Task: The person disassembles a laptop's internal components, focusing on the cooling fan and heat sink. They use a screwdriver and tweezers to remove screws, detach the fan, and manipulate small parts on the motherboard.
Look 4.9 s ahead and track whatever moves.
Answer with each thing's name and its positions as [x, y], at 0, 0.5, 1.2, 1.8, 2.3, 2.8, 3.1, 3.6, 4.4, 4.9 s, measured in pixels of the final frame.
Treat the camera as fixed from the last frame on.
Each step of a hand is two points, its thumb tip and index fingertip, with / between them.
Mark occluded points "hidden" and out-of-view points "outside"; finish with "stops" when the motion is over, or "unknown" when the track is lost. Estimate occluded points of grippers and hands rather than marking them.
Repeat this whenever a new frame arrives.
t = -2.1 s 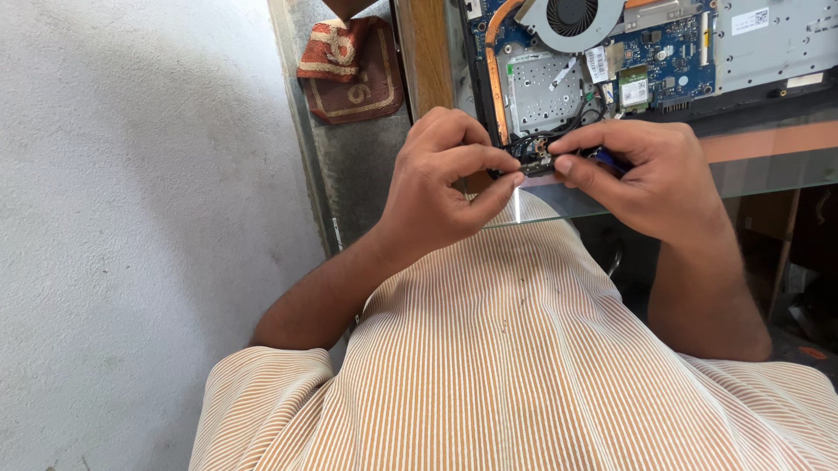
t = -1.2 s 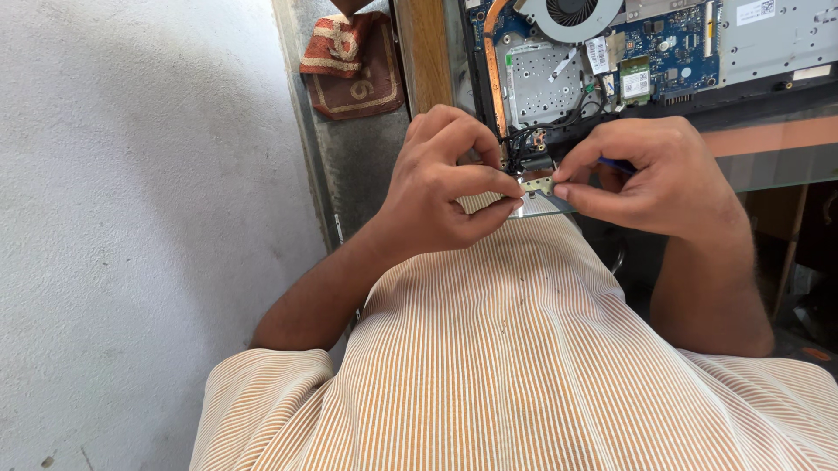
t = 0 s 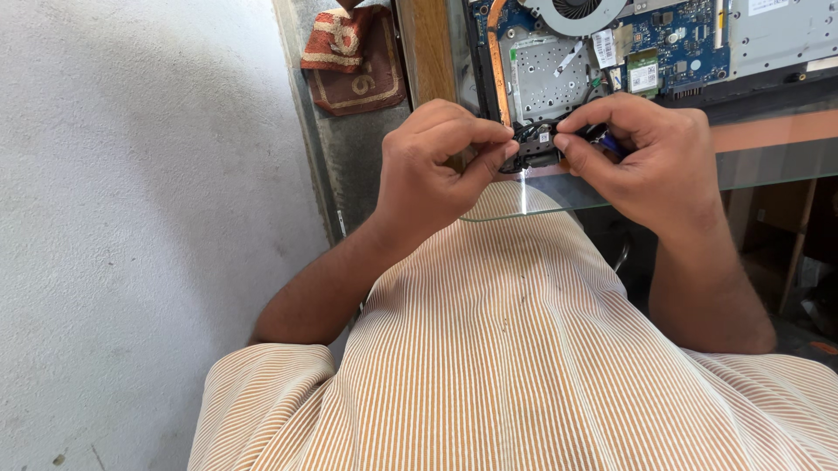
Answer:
small metal laptop hinge bracket: [536, 147] [536, 145] [516, 156] [523, 170] [540, 156] [541, 136] [540, 140] [539, 129] [538, 128] [530, 116]
dark blue-handled screwdriver: [608, 144] [611, 146] [594, 158] hidden hidden hidden hidden hidden hidden hidden
left hand: [513, 150]/[503, 137] [510, 160]/[506, 144] [481, 176]/[477, 154] [499, 188]/[494, 174] [514, 167]/[510, 165] [519, 140]/[540, 133] [520, 150]/[510, 144] [515, 123]/[519, 99] [506, 120]/[499, 114] [528, 145]/[519, 140]
right hand: [562, 140]/[566, 125] [565, 142]/[568, 125] [550, 171]/[542, 141] unknown

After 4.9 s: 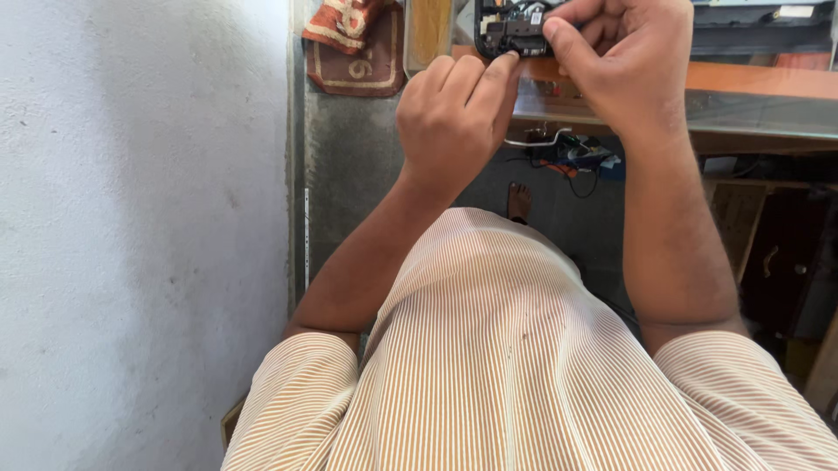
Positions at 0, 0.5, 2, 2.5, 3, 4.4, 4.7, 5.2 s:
small metal laptop hinge bracket: [521, 27] [515, 31] [502, 43] [502, 43] [502, 43] [486, 60] stops
blue-handled pliers: hidden hidden hidden hidden hidden [471, 142] [482, 126] [476, 123]
left hand: [513, 68]/[505, 58] [506, 72]/[511, 55] [501, 75]/[496, 78] [500, 217]/[495, 222] [488, 179]/[491, 171] [487, 51]/[504, 50] [491, 52]/[508, 54] [491, 50]/[514, 54]
right hand: [555, 19]/[559, 24] [547, 25]/[555, 31] outside unknown

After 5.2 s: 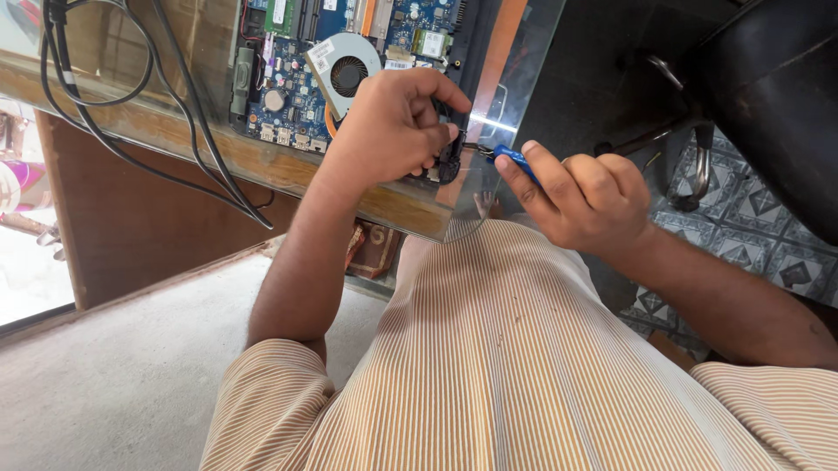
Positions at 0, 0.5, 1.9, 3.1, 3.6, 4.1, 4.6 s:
left hand: [451, 131]/[459, 110] [448, 130]/[449, 112] [440, 124]/[439, 112] [437, 132]/[431, 115] [453, 131]/[456, 115] [439, 131]/[432, 116] [447, 131]/[445, 116]
right hand: [524, 164]/[502, 151] [518, 173]/[500, 159] [499, 162]/[488, 153] [480, 194]/[486, 154] [484, 200]/[487, 152] [482, 200]/[487, 156] [503, 176]/[490, 156]

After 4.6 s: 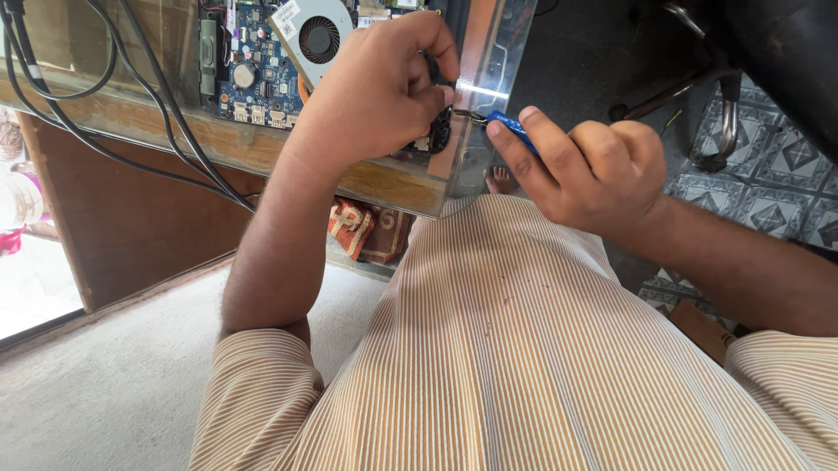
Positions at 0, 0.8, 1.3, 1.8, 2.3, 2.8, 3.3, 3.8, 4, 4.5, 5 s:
small metal laptop hinge bracket: [448, 105] [469, 106] [464, 105] [458, 105] [439, 110] [438, 108] [456, 105] [459, 104] [460, 103] [464, 102] [447, 108]
left hand: [445, 92]/[441, 74] [467, 89]/[462, 74] [466, 86]/[460, 75] [460, 89]/[456, 78] [432, 90]/[428, 81] [433, 96]/[425, 72] [448, 93]/[449, 69] [475, 90]/[469, 68] [471, 90]/[473, 64] [456, 87]/[470, 60] [449, 91]/[457, 64]
right hand: [512, 139]/[496, 116] [491, 167]/[490, 112] [489, 171]/[489, 114] [493, 156]/[487, 110] [493, 156]/[485, 111] [508, 151]/[497, 116] [520, 130]/[494, 115] [521, 127]/[494, 108] [521, 131]/[496, 105] [490, 165]/[490, 107] [495, 160]/[489, 108]

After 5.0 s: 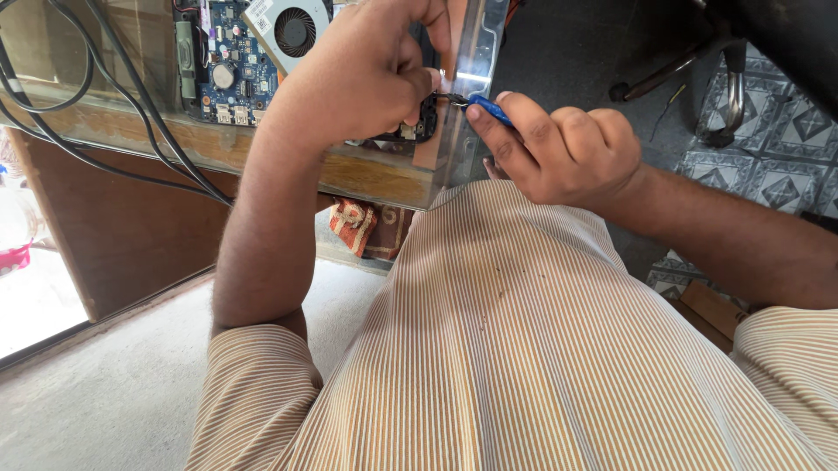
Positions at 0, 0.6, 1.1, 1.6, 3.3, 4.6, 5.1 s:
small metal laptop hinge bracket: [432, 94] [426, 98] [424, 98] [422, 99] [442, 55] [437, 49] [454, 49]
left hand: [433, 76]/[439, 48] [428, 77]/[425, 54] [425, 77]/[422, 60] [422, 77]/[422, 46] [428, 78]/[431, 105] [437, 72]/[436, 81] [457, 64]/[446, 75]
right hand: [484, 144]/[474, 91] [485, 147]/[469, 97] [486, 145]/[470, 98] [480, 140]/[468, 93] outside [441, 27]/[437, 15] [459, 28]/[451, 19]

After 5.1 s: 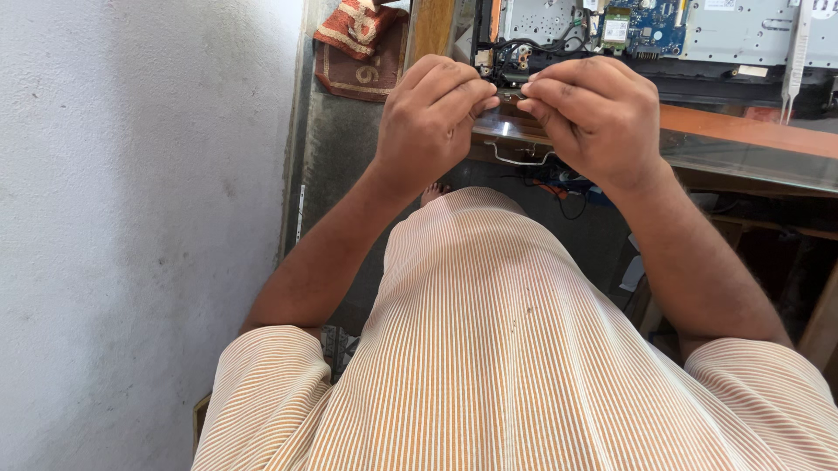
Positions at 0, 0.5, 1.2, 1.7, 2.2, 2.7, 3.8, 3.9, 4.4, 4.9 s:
small metal laptop hinge bracket: [509, 94] [516, 68] [512, 73] [506, 102] [514, 68] [514, 57] [511, 67] [510, 52] [508, 80] [507, 96]
left hand: [497, 99]/[488, 88] [505, 57]/[490, 53] [502, 69]/[486, 70] [488, 105]/[486, 91] [503, 63]/[490, 68] [507, 50]/[486, 54] [504, 60]/[489, 62] [501, 51]/[488, 50] [505, 73]/[483, 74] [500, 90]/[490, 91]
right hand: [525, 98]/[532, 89] [532, 53]/[536, 51] [527, 68]/[537, 61] [516, 111]/[531, 101] [528, 62]/[536, 55] [526, 60]/[532, 44] [527, 60]/[531, 55] [526, 50]/[530, 45] [520, 82]/[535, 73] [524, 90]/[531, 93]

